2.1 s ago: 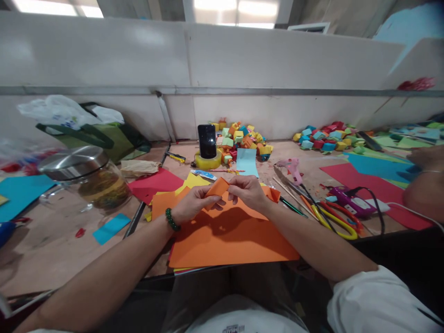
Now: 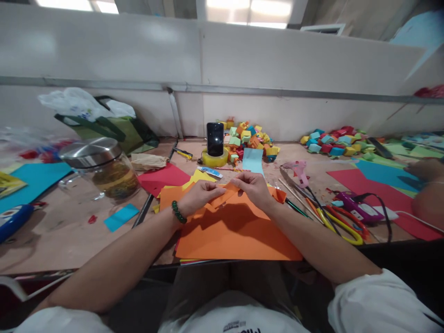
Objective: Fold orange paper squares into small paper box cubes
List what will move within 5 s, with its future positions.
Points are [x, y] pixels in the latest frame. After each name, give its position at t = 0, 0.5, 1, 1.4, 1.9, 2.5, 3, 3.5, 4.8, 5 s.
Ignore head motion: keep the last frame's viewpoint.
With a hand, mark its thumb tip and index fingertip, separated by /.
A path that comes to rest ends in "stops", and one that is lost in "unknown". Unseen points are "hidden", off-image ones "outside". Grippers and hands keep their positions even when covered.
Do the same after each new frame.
small folded orange paper: [226, 194] [226, 194] [223, 192] [223, 195] [215, 195] [221, 195] [225, 197] [219, 195] [222, 197] [227, 196]
left hand: [229, 190]/[218, 197] [220, 199]/[219, 196] [214, 202]/[217, 201] [214, 203]/[212, 203] [219, 214]/[215, 212] [220, 215]/[219, 211] [218, 214]/[217, 214] stops
right hand: [231, 177]/[235, 184] [229, 189]/[236, 190] [230, 199]/[226, 202] [236, 201]/[233, 204] [218, 195]/[222, 193] [227, 195]/[229, 194] [232, 201]/[236, 190] [220, 196]/[223, 195] [227, 195]/[234, 198] [235, 194]/[243, 196]

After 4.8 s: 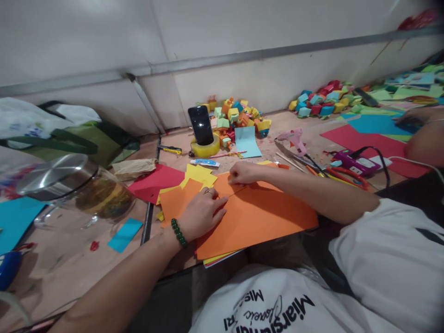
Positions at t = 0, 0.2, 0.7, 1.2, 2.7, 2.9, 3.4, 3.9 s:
small folded orange paper: [225, 187] [229, 185] [230, 185] [232, 184] [223, 190] [221, 189] [224, 191] [225, 197]
left hand: [225, 208]/[226, 205] [224, 209]/[226, 205] [224, 210]/[225, 205] [225, 210]/[225, 206] [227, 191]/[226, 195] [226, 188]/[227, 189] [228, 190]/[225, 187] [218, 196]/[220, 180]
right hand: [229, 183]/[237, 185] [237, 181]/[245, 181] [249, 183]/[256, 183] [247, 179]/[234, 174] [227, 184]/[223, 159] [226, 182]/[224, 158] [226, 184]/[222, 170] [229, 195]/[225, 179]

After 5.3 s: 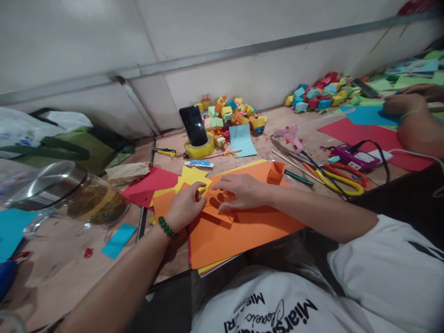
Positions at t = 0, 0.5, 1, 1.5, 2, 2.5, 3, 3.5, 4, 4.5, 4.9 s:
small folded orange paper: [219, 203] [223, 194] [227, 189] [223, 192] [224, 189] [217, 192] [217, 192] [210, 182] [217, 185] [218, 186] [217, 180]
left hand: [204, 197]/[206, 187] [221, 204]/[214, 185] [217, 196]/[219, 197] [217, 207]/[217, 211] [216, 201]/[210, 210] [214, 192]/[212, 179] [229, 205]/[227, 182] [210, 186]/[211, 180] [211, 189]/[207, 188] [214, 189]/[208, 197] [215, 187]/[212, 196]
right hand: [221, 207]/[213, 193] [230, 183]/[217, 180] [226, 179]/[230, 178] [234, 201]/[238, 204] [240, 192]/[238, 192] [228, 193]/[225, 198] [223, 202]/[224, 201] [236, 179]/[223, 182] [239, 180]/[231, 188] [241, 177]/[227, 186] [241, 174]/[231, 181]

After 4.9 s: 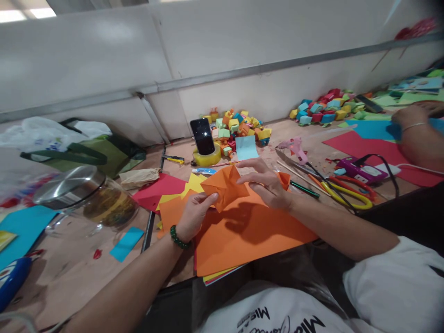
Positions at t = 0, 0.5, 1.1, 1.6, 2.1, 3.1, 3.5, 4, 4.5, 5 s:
left hand: [222, 194]/[219, 203] [223, 199]/[221, 195] [226, 206]/[216, 209] [228, 206]/[224, 206] [232, 201]/[229, 198] [222, 195]/[220, 189] [216, 197]/[210, 172] [221, 193]/[216, 194] [222, 192]/[206, 174] [223, 193]/[218, 187]
right hand: [248, 183]/[237, 189] [238, 191]/[237, 198] [233, 204]/[230, 203] [233, 199]/[227, 195] unknown

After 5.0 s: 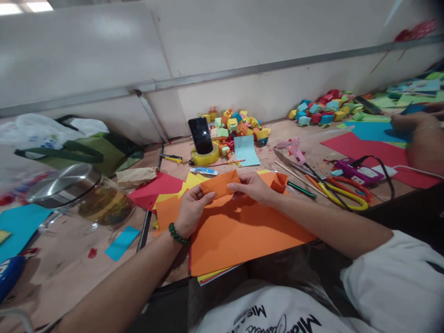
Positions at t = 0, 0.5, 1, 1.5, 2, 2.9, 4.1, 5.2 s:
small folded orange paper: [220, 186] [219, 187] [220, 186] [220, 186] [220, 187] [222, 192] stops
left hand: [220, 193]/[215, 187] [220, 192]/[218, 192] [220, 189]/[221, 195] [221, 192]/[220, 191] [222, 194]/[219, 192] [220, 196]/[221, 191] [219, 200]/[212, 199] [217, 197]/[216, 187]
right hand: [226, 186]/[227, 187] [226, 188]/[226, 191] [227, 188]/[225, 185] [227, 190]/[224, 182] [228, 191]/[224, 185] [230, 193]/[224, 188] [243, 197]/[229, 199] [231, 196]/[224, 191]

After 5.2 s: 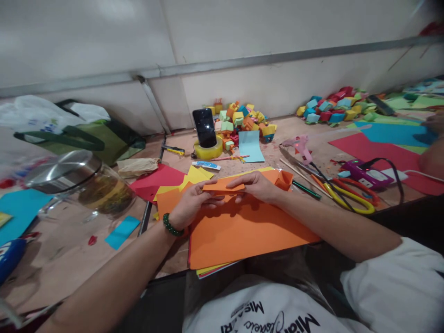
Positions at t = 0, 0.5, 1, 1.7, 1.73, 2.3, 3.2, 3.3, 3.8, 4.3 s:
small folded orange paper: [223, 188] [222, 189] [221, 190] [223, 192] [223, 192] [229, 194] [229, 196] [229, 196] [229, 202] [226, 198]
left hand: [219, 192]/[218, 181] [216, 192]/[221, 183] [207, 189]/[218, 193] [220, 192]/[218, 196] [220, 192]/[218, 196] [232, 204]/[229, 203] [230, 195]/[222, 206] [230, 196]/[221, 206] [224, 198]/[223, 208] [226, 192]/[213, 202]
right hand: [233, 192]/[226, 186] [237, 192]/[229, 192] [243, 193]/[231, 194] [245, 196]/[229, 200] [245, 195]/[230, 199] [229, 202]/[239, 203] [229, 204]/[242, 203] [229, 205]/[241, 205] [226, 207]/[238, 208] [229, 198]/[238, 207]

